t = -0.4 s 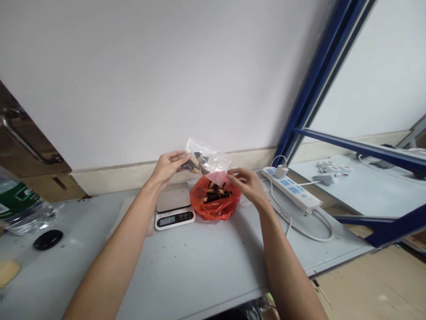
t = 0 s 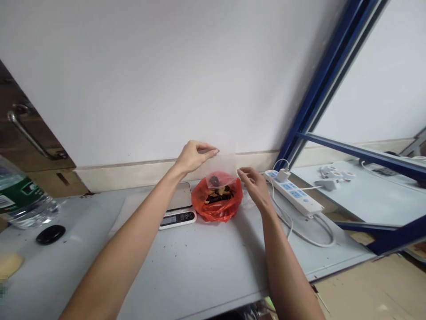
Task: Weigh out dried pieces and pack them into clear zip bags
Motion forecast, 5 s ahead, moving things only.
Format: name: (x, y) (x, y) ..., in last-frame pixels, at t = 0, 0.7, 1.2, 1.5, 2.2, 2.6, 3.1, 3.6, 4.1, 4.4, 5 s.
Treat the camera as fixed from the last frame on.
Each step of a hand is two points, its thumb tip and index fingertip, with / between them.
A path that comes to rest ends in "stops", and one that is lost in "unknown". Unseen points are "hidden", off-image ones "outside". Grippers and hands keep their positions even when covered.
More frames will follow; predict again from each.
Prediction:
clear zip bag: (219, 165) (211, 159) (139, 180) (129, 210) (142, 217) hidden hidden hidden hidden hidden hidden
clear zip bag: hidden hidden hidden hidden hidden hidden (252, 186) (251, 180) (188, 177) (177, 194) (180, 202)
left hand: (220, 152)/(219, 152) (200, 142)/(199, 143) (122, 182)/(121, 184) (111, 198)/(113, 198) (152, 212)/(156, 200) (199, 201)/(199, 194) (200, 199)/(206, 191) (204, 197)/(206, 189) (175, 173)/(175, 173) (169, 180)/(163, 174) (190, 203)/(190, 203)
right hand: (237, 171)/(235, 174) (222, 180)/(227, 180) (150, 180)/(151, 166) (126, 229)/(127, 232) (150, 246)/(149, 250) (237, 182)/(233, 174) (245, 174)/(242, 170) (255, 166)/(251, 171) (203, 161)/(207, 176) (198, 198)/(202, 202) (189, 199)/(200, 204)

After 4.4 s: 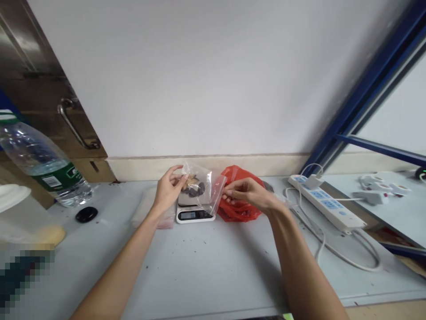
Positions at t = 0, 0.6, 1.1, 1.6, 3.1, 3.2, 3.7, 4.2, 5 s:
clear zip bag: (200, 189) (202, 198) (203, 197) (201, 196) (216, 177) (222, 174) (242, 178) (235, 168) (240, 160)
left hand: (192, 174)/(185, 169) (212, 199)/(211, 200) (215, 203)/(216, 203) (217, 206)/(209, 197) (200, 170)/(197, 161) (204, 167)/(199, 159) (231, 152)/(225, 152) (224, 153)/(215, 151) (238, 140)/(228, 138)
right hand: (223, 195)/(225, 200) (213, 196)/(222, 202) (212, 198)/(221, 196) (210, 201)/(225, 195) (220, 194)/(224, 161) (224, 190)/(231, 155) (254, 177)/(250, 172) (261, 174)/(261, 179) (243, 178)/(244, 183)

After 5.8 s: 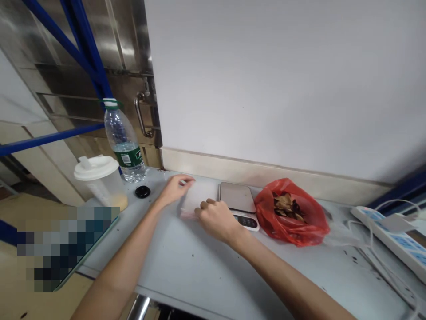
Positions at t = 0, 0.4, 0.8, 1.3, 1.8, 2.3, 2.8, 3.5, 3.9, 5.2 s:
clear zip bag: hidden hidden hidden (336, 218) (306, 199) (267, 189) (266, 201) (267, 201) (269, 192) (301, 174)
left hand: (196, 182)/(194, 183) (208, 207)/(211, 192) (211, 209)/(214, 192) (267, 199)/(271, 201) (313, 181)/(300, 173) (264, 167)/(257, 161) (288, 212)/(277, 215) (280, 209)/(277, 216) (264, 189)/(264, 195) (306, 159)/(304, 151)
right hand: (201, 215)/(198, 218) (208, 225)/(196, 222) (259, 193)/(247, 191) (325, 217)/(330, 213) (322, 199)/(316, 204) (304, 208)/(295, 216) (286, 207)/(288, 212) (288, 205)/(284, 213) (291, 201)/(290, 201) (323, 196)/(331, 199)

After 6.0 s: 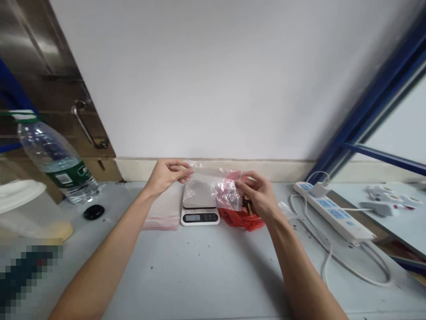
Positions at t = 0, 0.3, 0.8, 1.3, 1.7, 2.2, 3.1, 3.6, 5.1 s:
clear zip bag: (213, 186) (167, 182) (163, 207) (164, 208) hidden hidden hidden hidden hidden
clear zip bag: (285, 209) (285, 209) (285, 209) (285, 209) (285, 209) (285, 209) (269, 166) (215, 186) (202, 192)
left hand: (199, 170)/(190, 170) (150, 180)/(146, 187) (162, 201)/(169, 200) (174, 206)/(176, 194) (204, 196)/(213, 188) (225, 200)/(229, 204) (221, 166)/(221, 165) (206, 174)/(204, 164) (211, 191)/(211, 196)
right hand: (234, 180)/(238, 180) (185, 173)/(178, 173) (156, 237)/(153, 233) (178, 229)/(168, 231) (265, 200)/(273, 201) (264, 186)/(278, 190) (282, 156)/(274, 155) (226, 165)/(222, 163) (205, 189)/(217, 192)

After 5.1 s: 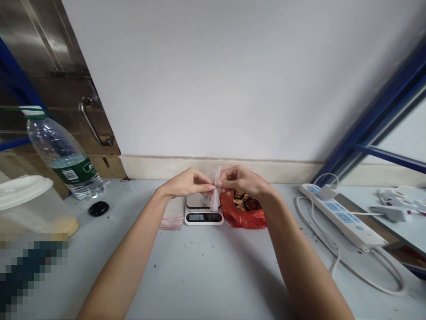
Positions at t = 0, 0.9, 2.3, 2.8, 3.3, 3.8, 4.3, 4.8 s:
clear zip bag: (208, 191) (209, 190) (259, 178) (264, 168) (226, 171) (165, 199) (166, 205) (165, 205)
left hand: (217, 191)/(216, 196) (212, 176)/(212, 182) (268, 165)/(260, 173) (276, 154)/(270, 155) (199, 174)/(197, 174) (150, 178)/(154, 184) (173, 198)/(177, 190) (169, 199)/(174, 192)
right hand: (211, 189)/(223, 191) (223, 182)/(212, 182) (271, 182)/(267, 178) (266, 185)/(265, 177) (252, 170)/(253, 169) (156, 213)/(155, 215) (172, 228)/(155, 228) (172, 229)/(155, 225)

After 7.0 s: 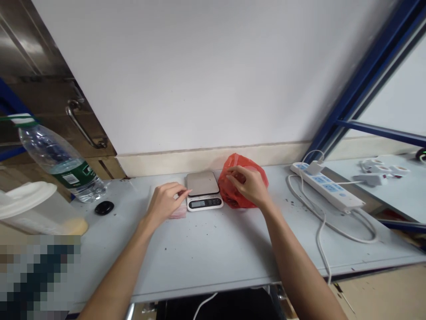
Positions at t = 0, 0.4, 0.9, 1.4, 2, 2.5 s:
handful of dried pieces: hidden hidden hidden (242, 170) (240, 165) (202, 181)
left hand: (191, 188)/(187, 197) (192, 191)/(186, 200) (187, 191)/(189, 198) (191, 193)/(193, 199) (189, 188)/(193, 181) (183, 189)/(185, 177)
right hand: (228, 176)/(228, 180) (239, 170)/(234, 170) (245, 191)/(234, 177) (245, 177)/(237, 174) (246, 167)/(242, 167) (204, 183)/(201, 181)

